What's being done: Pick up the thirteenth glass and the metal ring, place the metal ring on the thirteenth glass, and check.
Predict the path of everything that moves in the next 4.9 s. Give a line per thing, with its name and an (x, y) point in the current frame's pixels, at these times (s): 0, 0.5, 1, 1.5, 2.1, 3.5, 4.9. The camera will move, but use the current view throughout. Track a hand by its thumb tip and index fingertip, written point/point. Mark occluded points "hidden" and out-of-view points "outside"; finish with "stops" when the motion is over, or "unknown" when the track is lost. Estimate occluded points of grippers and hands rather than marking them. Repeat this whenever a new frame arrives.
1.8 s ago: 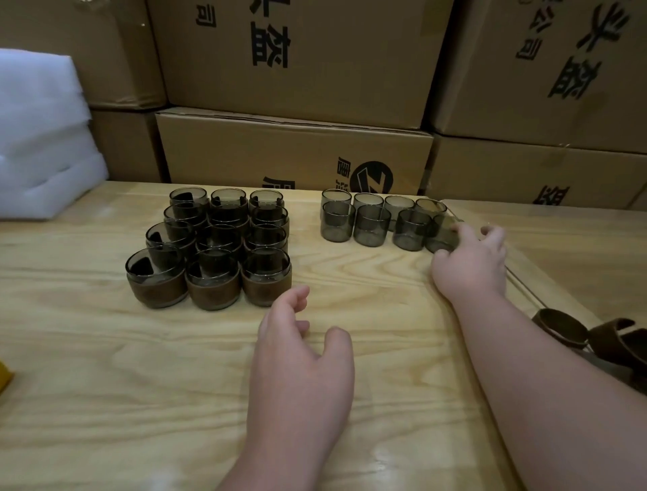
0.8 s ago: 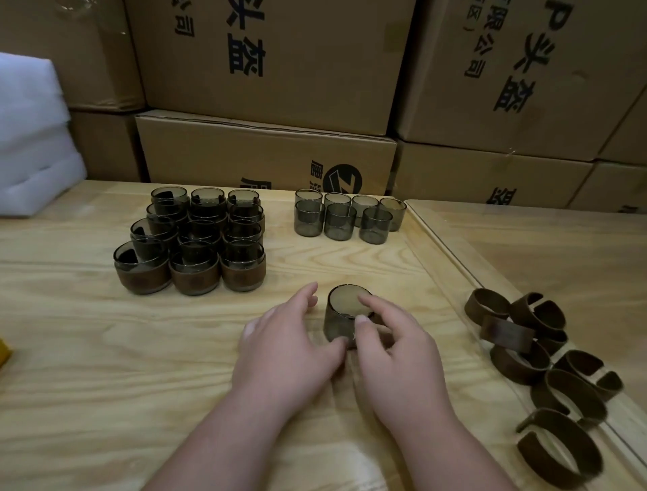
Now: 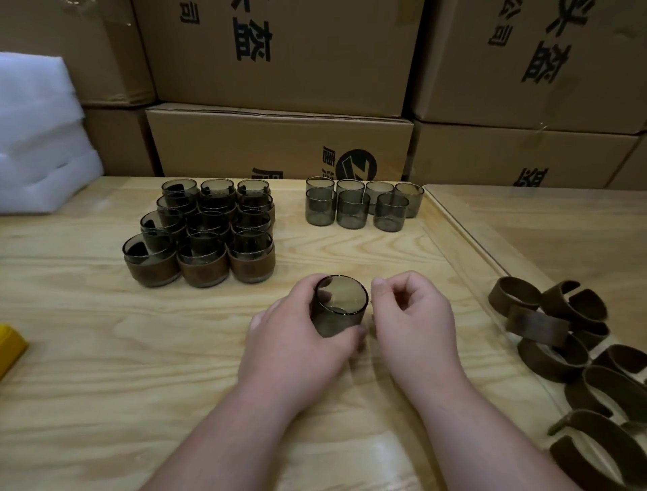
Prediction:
smoky gray glass cup: (339, 305) (340, 299) (334, 294) (335, 295) (341, 296) (340, 291) (366, 308)
left hand: (364, 328)/(333, 273) (379, 324)/(355, 267) (361, 317)/(346, 257) (368, 319)/(338, 255) (352, 329)/(342, 257) (367, 321)/(346, 258) (364, 346)/(372, 278)
right hand: (376, 279)/(379, 303) (375, 281)/(370, 290) (346, 304)/(338, 275) (358, 310)/(340, 276) (329, 316)/(347, 279) (352, 293)/(348, 274) (343, 292)/(365, 266)

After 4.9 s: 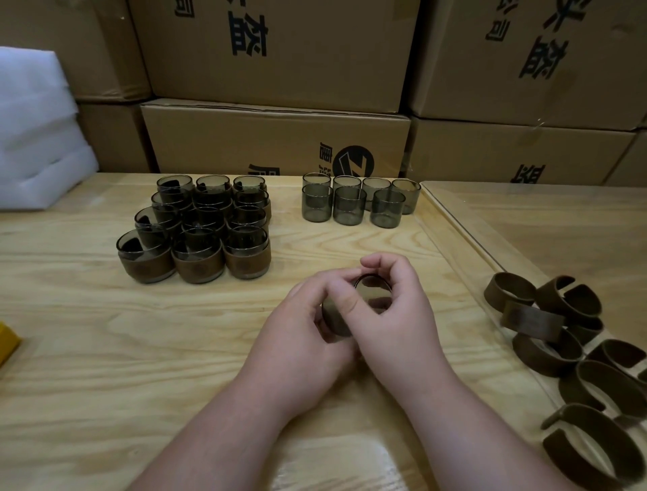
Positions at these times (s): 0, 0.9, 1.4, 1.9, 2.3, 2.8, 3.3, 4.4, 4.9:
smoky gray glass cup: (359, 303) (337, 292) (336, 285) (350, 299) (351, 307) (348, 293) (336, 286) (349, 308) (344, 294)
left hand: (358, 341)/(366, 273) (363, 323)/(342, 249) (359, 316)/(349, 262) (350, 333)/(366, 274) (376, 349)/(383, 271) (376, 326)/(362, 267) (357, 309)/(352, 267) (362, 341)/(373, 275) (374, 321)/(348, 270)
right hand: (337, 287)/(359, 262) (353, 279)/(340, 275) (339, 294)/(340, 266) (329, 293)/(350, 275) (368, 265)/(360, 285) (374, 275)/(354, 279) (345, 290)/(332, 265) (347, 273)/(363, 285) (397, 261)/(373, 277)

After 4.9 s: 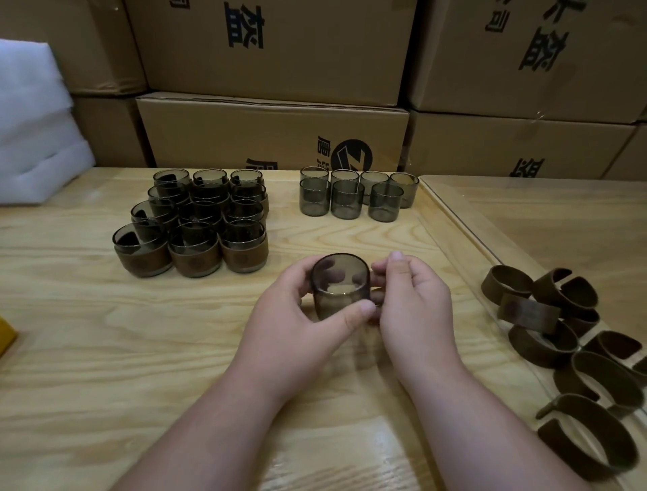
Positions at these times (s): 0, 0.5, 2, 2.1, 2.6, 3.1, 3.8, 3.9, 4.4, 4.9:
smoky gray glass cup: (341, 285) (322, 289) (349, 304) (350, 303) (357, 315) stops
brown open metal ring: (564, 291) (564, 291) (451, 267) (440, 260) (390, 258) (361, 274) (355, 273) (357, 275) (364, 284) (367, 280)
left hand: (371, 312)/(345, 262) (325, 274)/(323, 255) (384, 336)/(351, 254) (385, 337)/(351, 252) (378, 328)/(343, 245) (348, 297)/(343, 248) (358, 298)/(344, 255) (356, 302)/(343, 253) (354, 307)/(344, 262) (363, 295)/(348, 259)
right hand: (394, 254)/(371, 270) (409, 259)/(415, 235) (425, 268)/(443, 258) (416, 260)/(424, 251) (376, 255)/(384, 269) (347, 296)/(367, 258) (354, 307)/(370, 255) (358, 305)/(370, 254) (374, 309)/(373, 258) (381, 296)/(378, 250)

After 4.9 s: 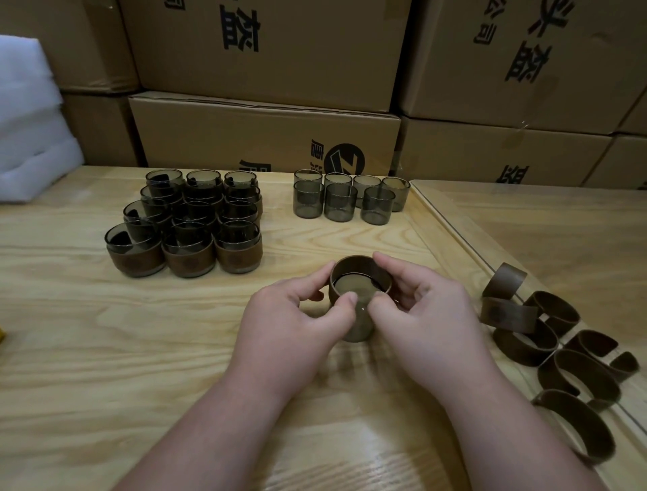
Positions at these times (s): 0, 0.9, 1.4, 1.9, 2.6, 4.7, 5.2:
smoky gray glass cup: (357, 308) (357, 308) (357, 308) (357, 308) (355, 308) (114, 278) (123, 279)
brown open metal ring: (361, 280) (356, 291) (350, 296) (350, 300) (354, 300) (119, 291) (125, 290)
left hand: (357, 295)/(342, 260) (326, 282)/(334, 275) (321, 289)/(335, 271) (321, 295)/(337, 275) (331, 285)/(341, 297) unknown
right hand: (374, 296)/(372, 251) (384, 277)/(373, 278) (378, 289)/(366, 296) (374, 296)/(362, 302) (375, 278)/(363, 319) (124, 278)/(119, 273) (174, 260)/(162, 243)

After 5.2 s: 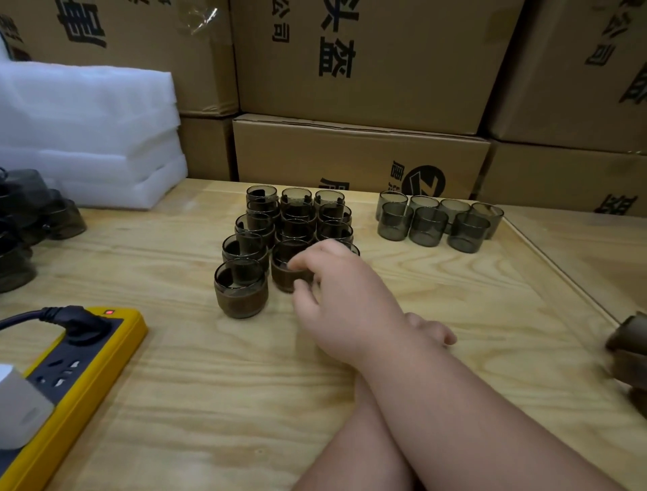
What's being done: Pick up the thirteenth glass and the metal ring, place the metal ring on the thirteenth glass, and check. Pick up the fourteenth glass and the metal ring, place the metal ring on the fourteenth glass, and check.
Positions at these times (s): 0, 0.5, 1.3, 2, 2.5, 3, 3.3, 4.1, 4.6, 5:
smoky gray glass cup: (467, 233) (467, 233) (468, 232) (481, 297) (456, 321) (449, 319) (469, 333) (456, 322) (449, 314) (455, 315)
right hand: (296, 278)/(283, 260) (444, 303)/(431, 288) (467, 248)/(479, 225) (471, 305)/(489, 299) (481, 327)/(487, 289) (455, 340)/(455, 300) (460, 332)/(463, 304) (496, 308)/(464, 298) (467, 322)/(446, 292) (486, 313)/(460, 290)

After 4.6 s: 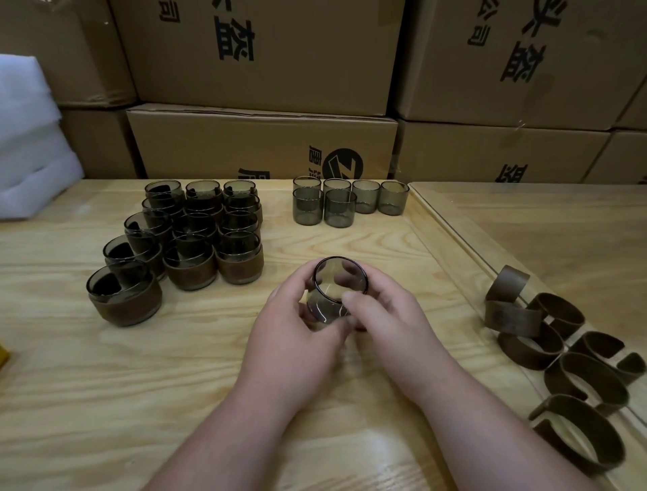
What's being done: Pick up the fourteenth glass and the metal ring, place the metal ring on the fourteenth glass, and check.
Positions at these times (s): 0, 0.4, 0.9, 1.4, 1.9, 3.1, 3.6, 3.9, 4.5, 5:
smoky gray glass cup: (336, 290) (340, 290) (355, 309) (370, 323) (346, 310) (358, 322) (356, 319) (355, 320) (356, 331) (356, 331)
brown open metal ring: (513, 318) (513, 318) (513, 318) (513, 318) (513, 318) (513, 318) (513, 318) (416, 315) (369, 284) (358, 288)
left hand: (359, 317)/(343, 258) (371, 321)/(352, 262) (372, 347)/(367, 276) (388, 364)/(381, 292) (358, 315)/(349, 261) (382, 347)/(375, 294) (382, 342)/(361, 272) (374, 336)/(355, 268) (369, 319)/(350, 271) (362, 307)/(346, 277)
right hand: (345, 295)/(323, 269) (363, 284)/(337, 265) (357, 271)/(359, 283) (379, 253)/(367, 297) (396, 274)/(389, 277) (441, 280)/(456, 272) (372, 360)/(390, 312) (393, 333)/(399, 285) (367, 317)/(358, 253) (361, 316)/(364, 255)

